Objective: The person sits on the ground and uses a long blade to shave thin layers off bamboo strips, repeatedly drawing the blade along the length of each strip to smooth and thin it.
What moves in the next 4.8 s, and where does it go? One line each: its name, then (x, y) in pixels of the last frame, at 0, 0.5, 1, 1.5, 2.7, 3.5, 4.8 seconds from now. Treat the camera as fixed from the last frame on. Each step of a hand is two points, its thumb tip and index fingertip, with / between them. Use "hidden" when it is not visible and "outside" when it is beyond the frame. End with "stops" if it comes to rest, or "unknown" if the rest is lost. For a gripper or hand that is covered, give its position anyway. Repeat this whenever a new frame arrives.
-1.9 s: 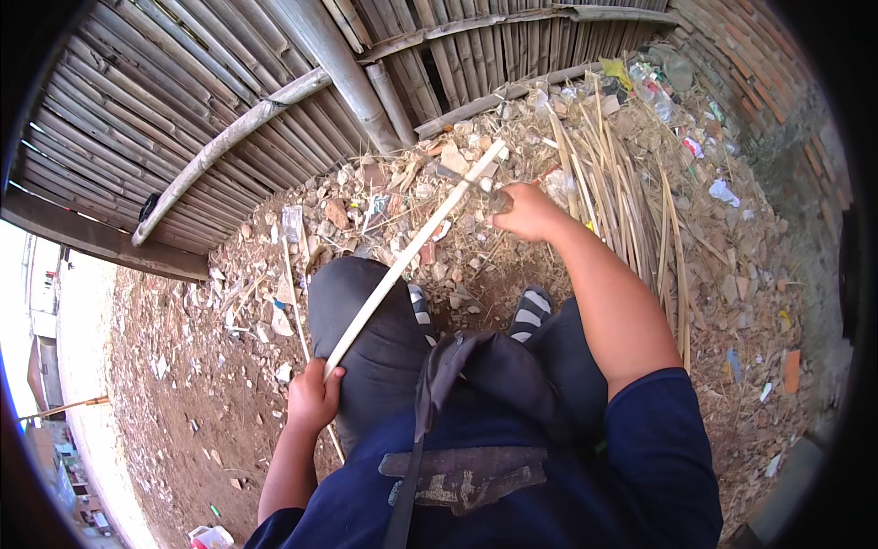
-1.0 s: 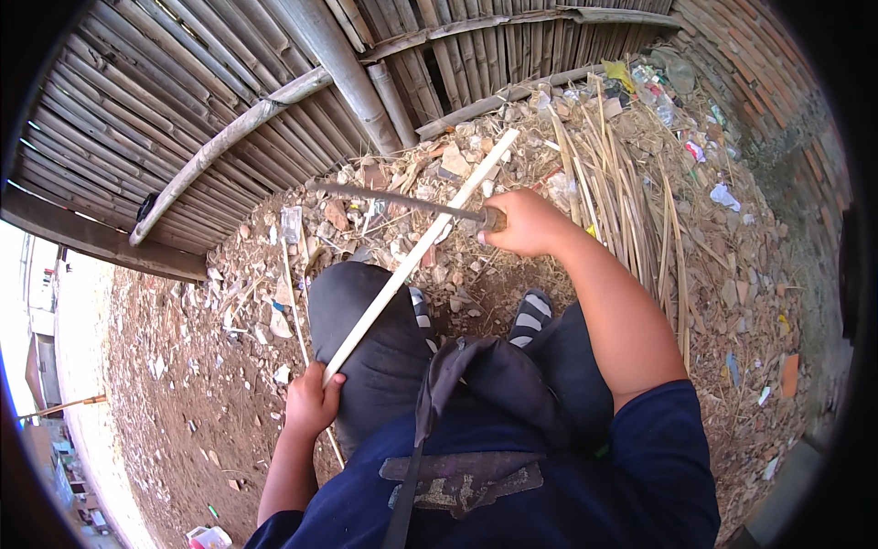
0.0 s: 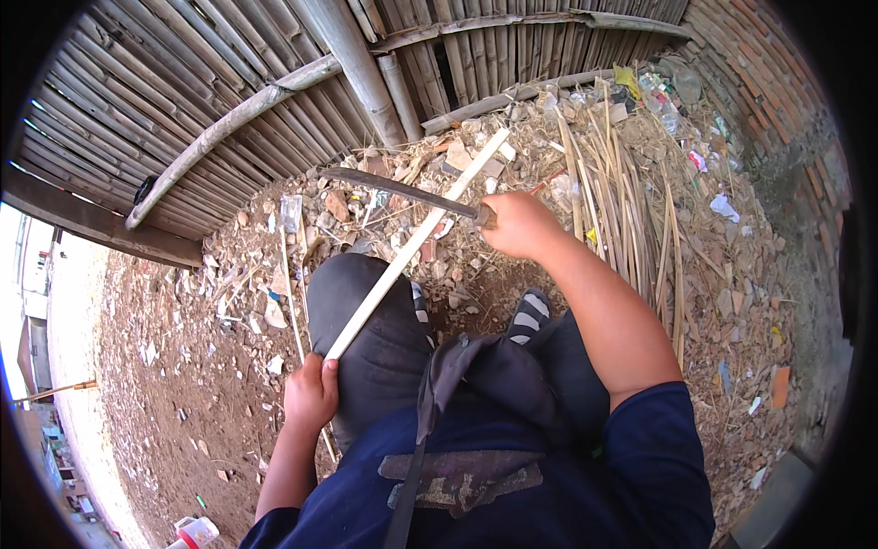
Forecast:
long flat bamboo strip: (414, 243) (412, 242) (413, 243) (397, 234) (411, 240) (409, 240) (401, 251)
machete with wooden handle: (410, 192) (386, 225) (390, 235) (464, 150) (400, 213) (403, 207) (404, 214)
right hand: (487, 231)/(488, 220) (474, 245)/(474, 235) (480, 243)/(481, 235) (503, 205)/(505, 203) (490, 230)/(491, 225) (491, 232)/(491, 222) (482, 243)/(483, 229)

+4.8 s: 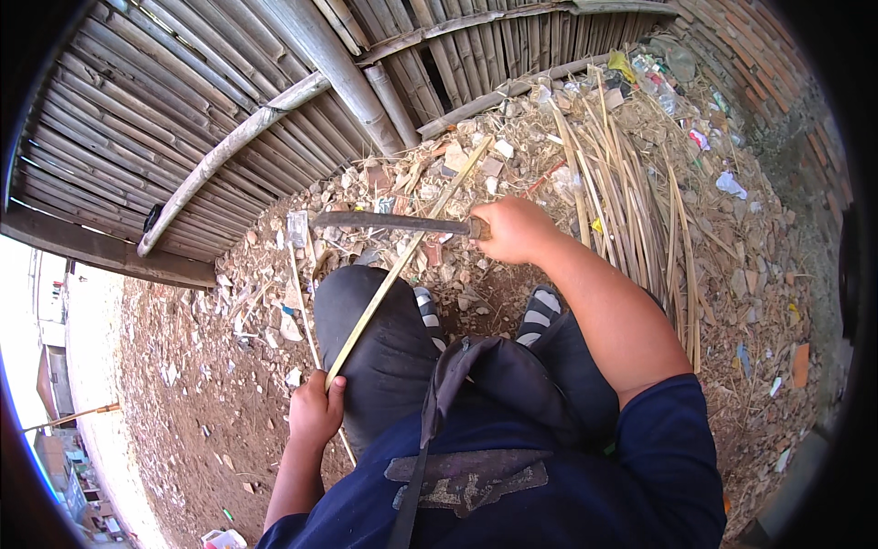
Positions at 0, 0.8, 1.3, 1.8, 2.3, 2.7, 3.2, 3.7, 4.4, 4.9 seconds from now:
long flat bamboo strip: (403, 258) (411, 252) (404, 251) (405, 240) (406, 252) (411, 262) (411, 267) (411, 270) (414, 266) (413, 261)
machete with wooden handle: (402, 222) (421, 182) (401, 201) (396, 211) (398, 225) (404, 224) (442, 168) (425, 194) (470, 158) (449, 163)
left hand: (341, 377)/(326, 392) (334, 366)/(323, 381) (329, 367)/(320, 383) (328, 364)/(327, 386) (331, 373)/(327, 396) (339, 382)/(331, 404) (338, 374)/(329, 392) stops
right hand: (481, 245)/(482, 231) (489, 222)/(494, 211) (486, 231)/(487, 220) (492, 230)/(493, 226) (490, 242)/(485, 226) (488, 246)/(489, 228) (500, 219)/(503, 211) (496, 226)/(498, 219) (525, 209)/(525, 201) (511, 210)/(510, 198)

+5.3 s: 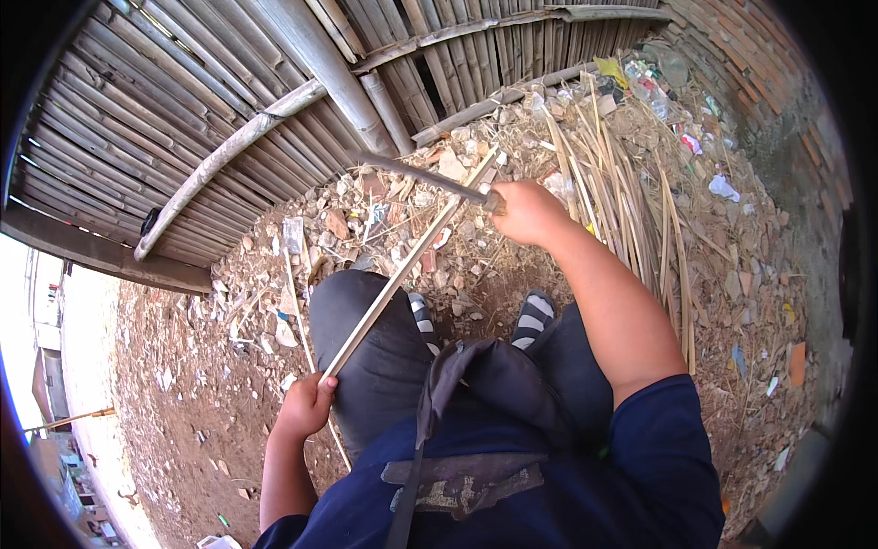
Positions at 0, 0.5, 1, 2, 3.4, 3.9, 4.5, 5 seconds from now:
long flat bamboo strip: (406, 265) (406, 260) (409, 259) (407, 251) (406, 261) (411, 262) (384, 238) (399, 253)
machete with wooden handle: (432, 178) (420, 181) (425, 188) (490, 82) (511, 72) (527, 61) (543, 68) (457, 142)
right hand: (502, 220)/(503, 210) (507, 202)/(507, 192) (514, 214)/(511, 203) (527, 158)/(545, 140) (513, 153)/(523, 145) (522, 148)/(527, 144) (543, 146)/(550, 142) (496, 202)/(510, 189)

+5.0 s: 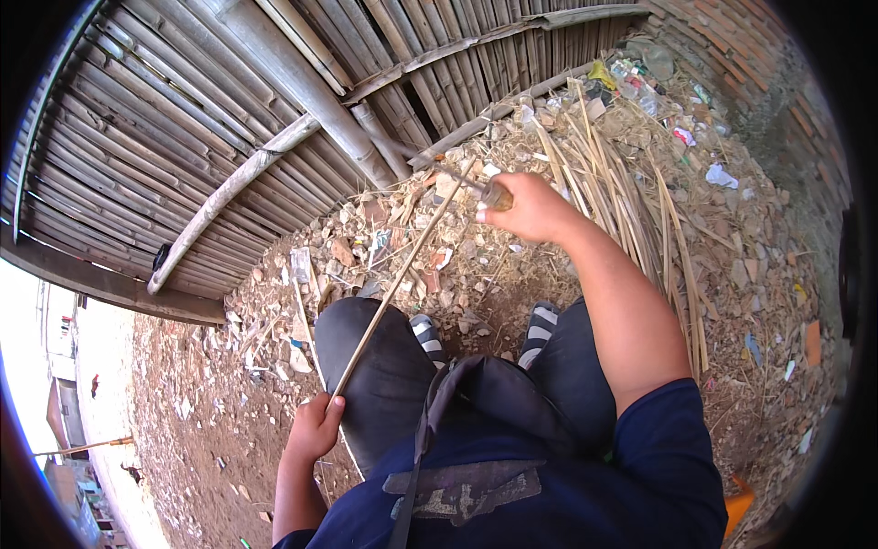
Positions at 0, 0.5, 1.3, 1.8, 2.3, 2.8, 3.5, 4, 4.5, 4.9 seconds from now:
long flat bamboo strip: (399, 277) (413, 311) (397, 271) (396, 276) (401, 275) (397, 289) stops
machete with wooden handle: (442, 166) (411, 238) (394, 249) (380, 255) (383, 260) (396, 245) (391, 247) (422, 208) (430, 200) (391, 253)
right hand: (484, 221)/(498, 206) (480, 265)/(477, 234) (462, 273)/(460, 250) (466, 268)/(462, 259) (467, 264)/(464, 256) (473, 264)/(477, 254) (477, 254)/(478, 245) (482, 251)/(483, 242) (491, 237)/(488, 226) (481, 253)/(481, 246)

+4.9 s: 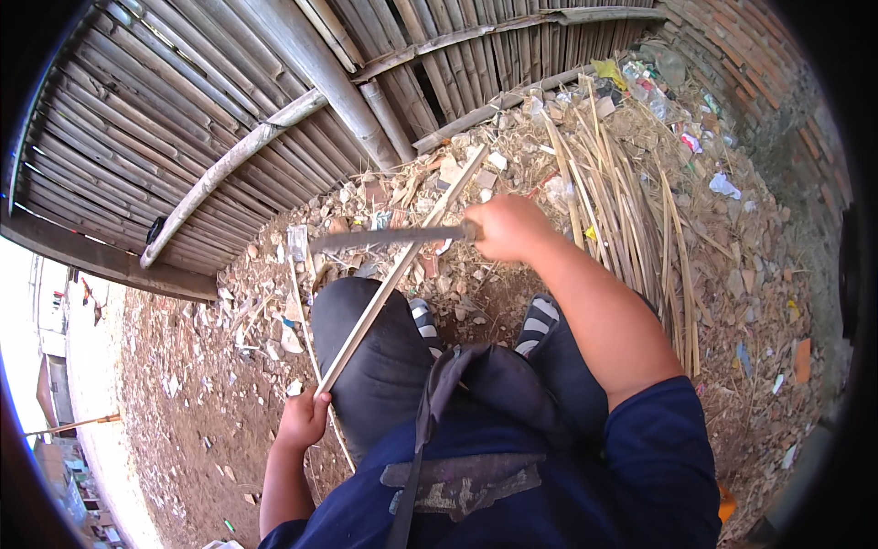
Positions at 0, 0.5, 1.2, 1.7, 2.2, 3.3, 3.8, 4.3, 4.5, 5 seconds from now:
long flat bamboo strip: (399, 269) (399, 270) (395, 271) (392, 271) (386, 261) (390, 253) (395, 256) stops
machete with wooden handle: (395, 235) (401, 212) (409, 201) (386, 240) (377, 244) (386, 241) (377, 265) (388, 238) (430, 185) (415, 195)
right hand: (486, 241)/(487, 233) (488, 233)/(489, 226) (484, 239)/(482, 227) (478, 249)/(471, 241) (467, 251)/(466, 239) (478, 247)/(474, 234) (469, 254)/(465, 248) (479, 244)/(472, 240) (496, 225)/(491, 216) (488, 232)/(483, 220)

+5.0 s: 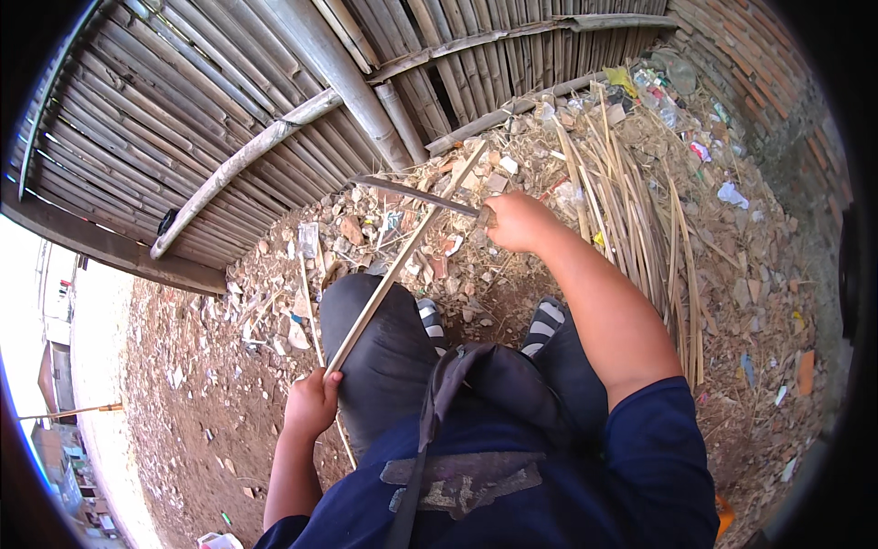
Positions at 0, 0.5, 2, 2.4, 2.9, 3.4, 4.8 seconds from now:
machete with wooden handle: (424, 196) (397, 252) (422, 221) (410, 241) (411, 231) (469, 155) (404, 254)
left hand: (337, 374)/(326, 386) (339, 394)/(330, 405) (338, 385)/(336, 409) (338, 382)/(334, 404) (338, 380)/(331, 397) (334, 381)/(326, 394) (342, 382)/(333, 397)
right hand: (495, 234)/(490, 222) (484, 252)/(477, 241) (495, 244)/(492, 236) (486, 252)/(483, 245) (486, 250)/(483, 244) (517, 213)/(519, 207) (470, 267)/(482, 231)

